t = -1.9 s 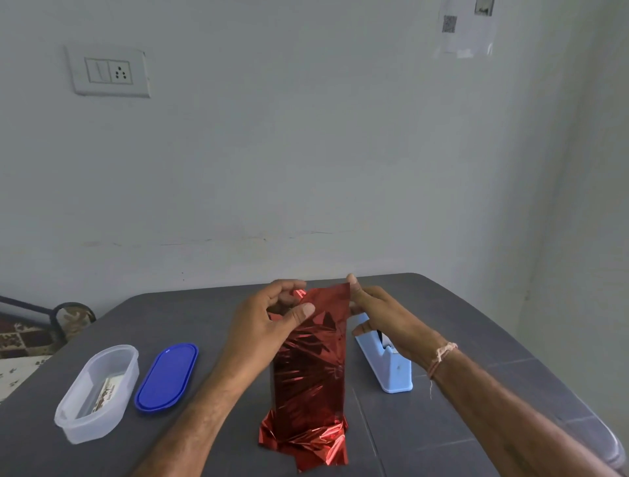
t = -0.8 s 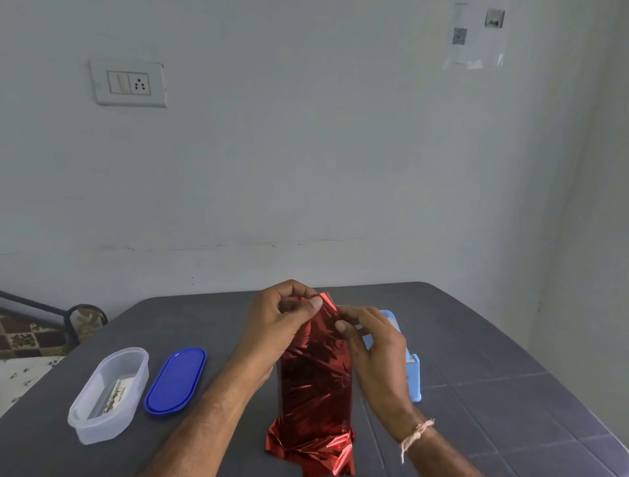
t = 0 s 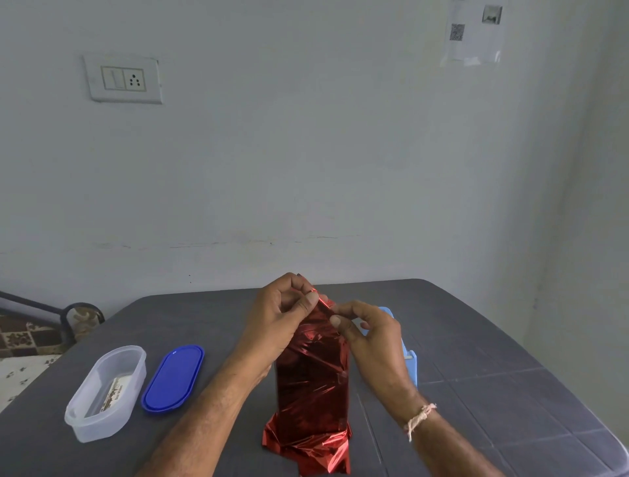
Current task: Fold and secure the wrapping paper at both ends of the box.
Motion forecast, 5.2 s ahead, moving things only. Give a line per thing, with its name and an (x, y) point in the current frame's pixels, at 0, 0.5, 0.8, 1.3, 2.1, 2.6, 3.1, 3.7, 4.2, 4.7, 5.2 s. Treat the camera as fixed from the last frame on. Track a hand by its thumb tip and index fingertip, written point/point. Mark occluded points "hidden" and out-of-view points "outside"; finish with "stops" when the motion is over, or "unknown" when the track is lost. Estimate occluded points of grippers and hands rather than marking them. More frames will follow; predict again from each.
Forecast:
left hand: (317, 295)/(315, 299) (317, 291)/(313, 285) (319, 329)/(307, 300) (307, 316)/(305, 320) (305, 314)/(303, 304) (302, 316)/(280, 286) (313, 309)/(301, 294) (312, 276)/(310, 284) (299, 277)/(307, 277) (299, 283)/(301, 276) (321, 310)/(315, 310)
right hand: (333, 318)/(332, 312) (324, 314)/(321, 311) (328, 314)/(325, 316) (321, 308)/(316, 311) (320, 306)/(322, 310) (319, 306)/(323, 313) (322, 310)/(323, 316) stops

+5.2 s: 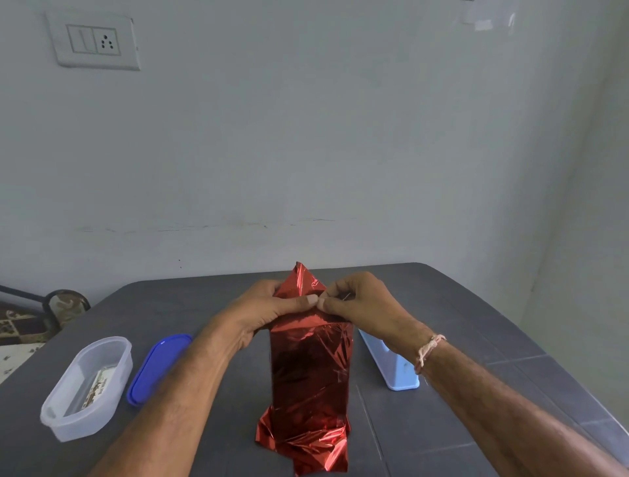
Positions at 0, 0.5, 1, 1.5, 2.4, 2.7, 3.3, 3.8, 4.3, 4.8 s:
left hand: (319, 302)/(311, 300) (316, 303)/(308, 303) (315, 298)/(304, 303) (312, 304)/(303, 306) stops
right hand: (320, 302)/(322, 307) (343, 284)/(338, 279) (333, 306)/(327, 302) (335, 302)/(324, 301) (416, 337)/(418, 346) (399, 341)/(404, 347) (400, 342)/(406, 344) (402, 350)/(403, 360) (402, 354)/(401, 370) (401, 358)/(400, 369)

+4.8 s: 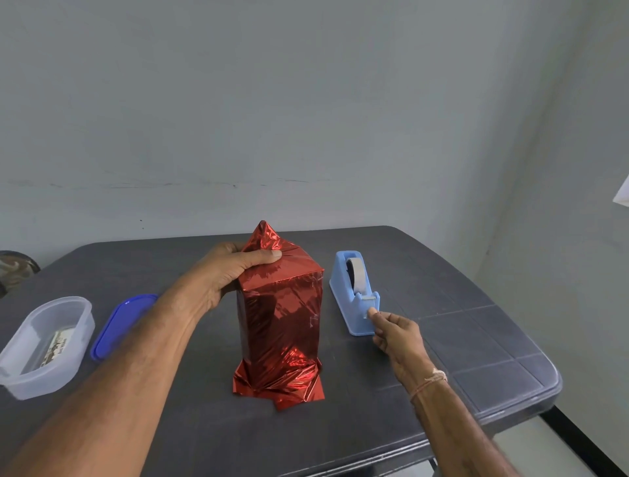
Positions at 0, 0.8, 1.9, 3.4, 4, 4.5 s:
piece of clear tape: (369, 307) (358, 302) (280, 255) hidden hidden hidden
right hand: (368, 309)/(367, 319) (356, 304)/(350, 317) (273, 253)/(296, 259) (290, 246)/(309, 258) (298, 255)/(306, 256) (368, 288)/(372, 297)

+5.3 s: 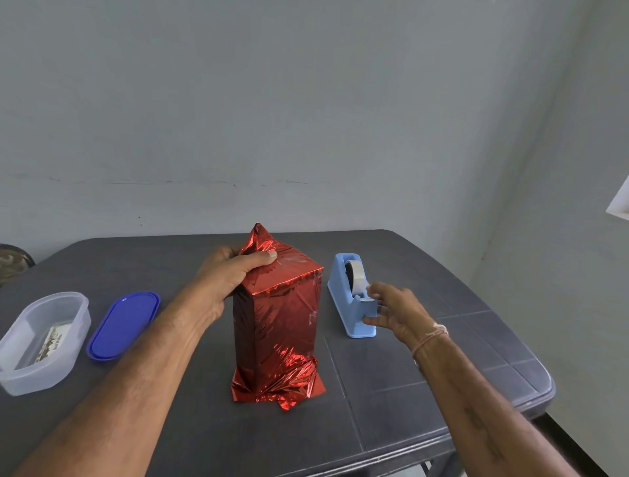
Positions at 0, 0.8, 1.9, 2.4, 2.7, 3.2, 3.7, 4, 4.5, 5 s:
box wrapped in red foil paper: (277, 322) (277, 321) (277, 320) (276, 326) (274, 329) stops
piece of clear tape: hidden (366, 303) (367, 317) (288, 249) (260, 269) (255, 275) (254, 278) stops
right hand: (365, 290)/(369, 297) (366, 307)/(366, 316) (364, 321)/(361, 331) (295, 244)/(305, 262) (258, 254)/(268, 270) (245, 269)/(270, 278) (253, 277)/(275, 278) (254, 276)/(273, 277) (255, 278)/(273, 277) (260, 280)/(297, 264)

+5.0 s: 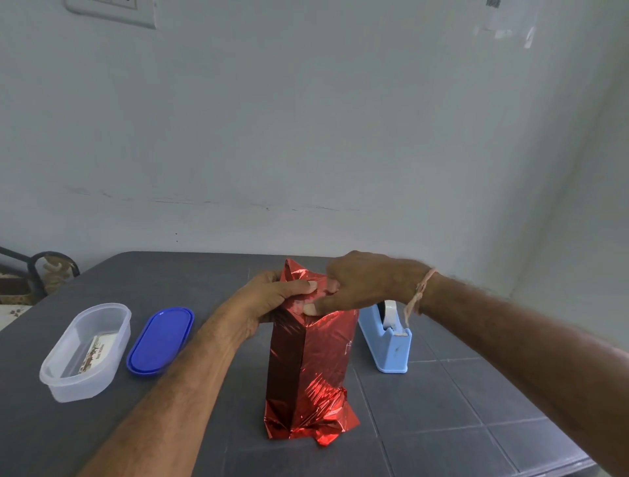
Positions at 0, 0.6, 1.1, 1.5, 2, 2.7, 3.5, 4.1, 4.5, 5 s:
box wrapped in red foil paper: (310, 359) (310, 359) (310, 360) (311, 357) (321, 356) stops
left hand: (317, 288)/(309, 288) (313, 285)/(307, 290) (314, 287)/(307, 291) (317, 286)/(309, 286) (330, 286)/(330, 285) (309, 288)/(304, 281) (289, 293)/(297, 287) (290, 291)/(300, 287) (289, 291)/(299, 287) (307, 278)/(310, 270)
right hand: (304, 308)/(337, 294) (296, 296)/(341, 290) (294, 297)/(342, 289) (316, 289)/(331, 264) (327, 275)/(324, 271) (331, 276)/(334, 277) (330, 286)/(332, 279) (328, 292)/(326, 279) (333, 285)/(329, 273) (331, 275)/(328, 271)

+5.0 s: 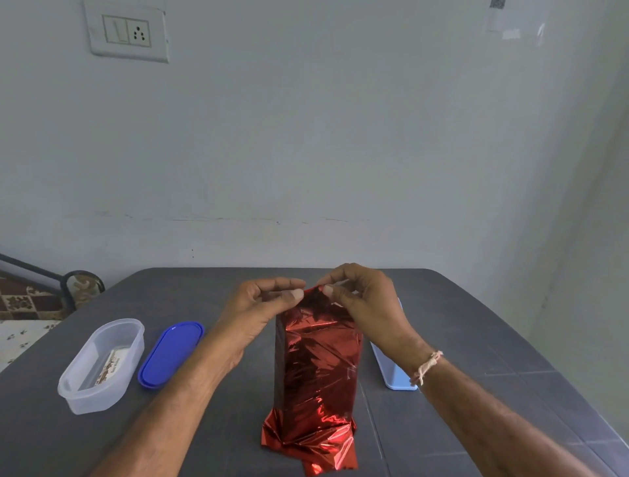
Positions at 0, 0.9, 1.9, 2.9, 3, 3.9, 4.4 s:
box wrapped in red foil paper: (316, 377) (316, 365) (317, 363) (317, 361) (317, 361) (317, 360) (318, 366)
left hand: (301, 293)/(305, 285) (305, 271)/(311, 266) (304, 265)/(315, 259) (308, 262)/(313, 249) (309, 261)/(314, 250) (313, 262)/(310, 247) (319, 268)/(312, 248)
right hand: (326, 289)/(322, 286) (319, 270)/(318, 271) (319, 269)/(319, 272) (316, 265)/(316, 271) (317, 266)/(317, 271) (321, 261)/(319, 270) (320, 274)/(322, 274)

